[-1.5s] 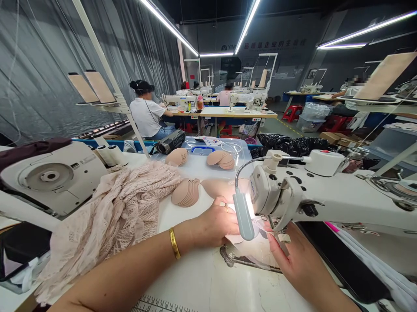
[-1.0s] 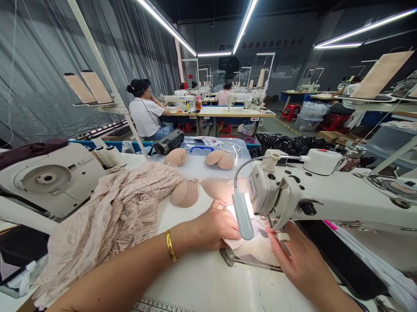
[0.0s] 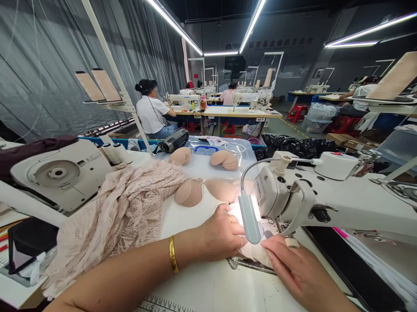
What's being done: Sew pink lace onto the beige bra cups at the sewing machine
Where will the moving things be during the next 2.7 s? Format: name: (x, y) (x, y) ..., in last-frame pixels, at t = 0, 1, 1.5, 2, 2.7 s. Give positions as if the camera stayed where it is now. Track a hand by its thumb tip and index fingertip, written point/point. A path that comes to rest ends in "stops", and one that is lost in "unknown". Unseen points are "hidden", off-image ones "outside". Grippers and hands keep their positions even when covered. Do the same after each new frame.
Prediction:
beige bra cup with pink lace: (255, 243) (253, 236) (238, 209) (238, 184) (221, 222)
left hand: (240, 244)/(234, 243) (244, 236)/(237, 239) (238, 191)/(237, 196) (243, 158)/(239, 154) (221, 239)/(226, 246)
right hand: (272, 252)/(262, 250) (264, 246)/(253, 238) (265, 244)/(255, 236) (266, 242)/(256, 237) (266, 242)/(258, 241)

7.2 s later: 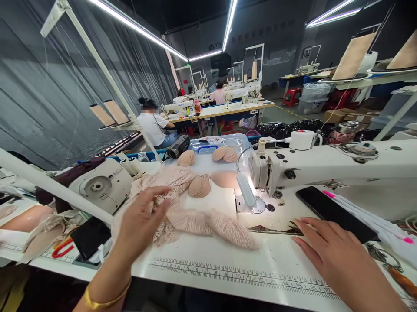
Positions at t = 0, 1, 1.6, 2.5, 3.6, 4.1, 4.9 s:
pink lace piece: (231, 231) (232, 271) (233, 270) (232, 227) (247, 268) (229, 208) (252, 218)
beige bra cup pad: hidden hidden hidden (196, 190) hidden (238, 214) hidden
dark metal thread snips: (301, 229) (315, 226) stops
left hand: (168, 198)/(169, 190) (232, 243)/(226, 246) (236, 232)/(219, 238) (195, 183)/(195, 182) unknown
right hand: (298, 237)/(293, 228) (234, 267)/(229, 233) (242, 231)/(244, 246) (253, 212)/(248, 221) (251, 272)/(239, 263) (249, 224)/(244, 229) (273, 219)/(260, 223)

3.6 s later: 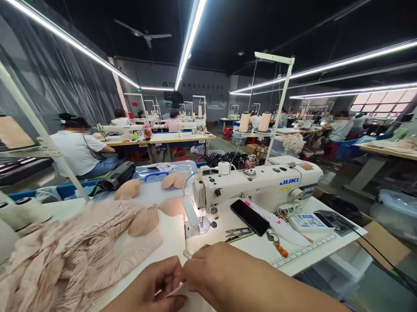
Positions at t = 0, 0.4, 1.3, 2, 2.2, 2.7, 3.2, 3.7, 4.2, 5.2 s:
pink lace piece: (192, 299) (178, 241) (201, 246) (204, 244) (204, 243) (205, 243) (205, 244) (203, 245) (200, 238) (186, 282)
beige bra cup pad: hidden (186, 245) hidden hidden hidden hidden hidden hidden hidden (188, 291)
right hand: (194, 298)/(183, 294) (196, 251)/(193, 260) (217, 239)/(208, 248) (218, 238)/(211, 247) (219, 238)/(210, 247) (219, 238)/(211, 247) (213, 236)/(207, 243) (213, 236)/(209, 242) (211, 236)/(207, 244) (200, 276)/(209, 246)

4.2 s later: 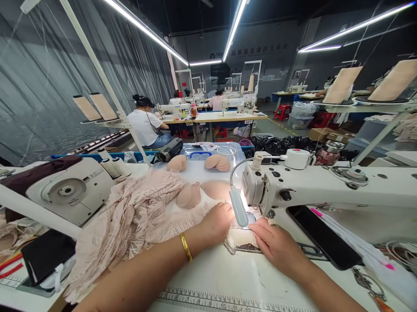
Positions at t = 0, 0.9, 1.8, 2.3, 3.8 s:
pink lace piece: (241, 227) (224, 273) (240, 281) (244, 279) (247, 260)
beige bra cup pad: hidden (229, 285) (238, 284) (245, 283) (243, 242)
left hand: (233, 220)/(233, 225) (212, 247)/(225, 254) (227, 255)/(238, 254) (231, 253)/(241, 253) (236, 257)/(232, 258)
right hand: (257, 233)/(250, 238) (245, 281)/(254, 244) (264, 268)/(262, 241) (260, 272)/(264, 241) unknown

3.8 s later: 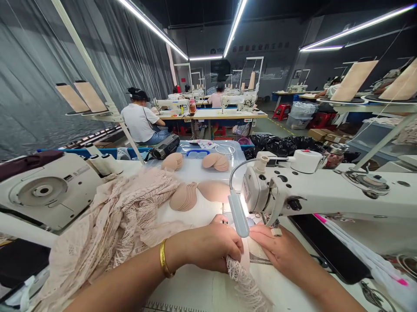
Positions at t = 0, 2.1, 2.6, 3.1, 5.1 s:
pink lace piece: (246, 273) (245, 253) (249, 248) (250, 242) (250, 242)
left hand: (234, 269)/(230, 270) (225, 229)/(229, 237) unknown

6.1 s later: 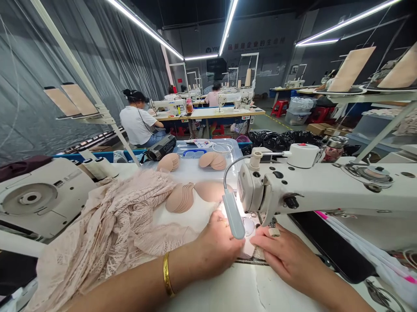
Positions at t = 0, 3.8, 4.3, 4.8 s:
pink lace piece: (164, 238) (192, 300) (199, 300) (199, 298)
right hand: (267, 244)/(259, 253) outside/(225, 276) (212, 283)/(204, 273) outside

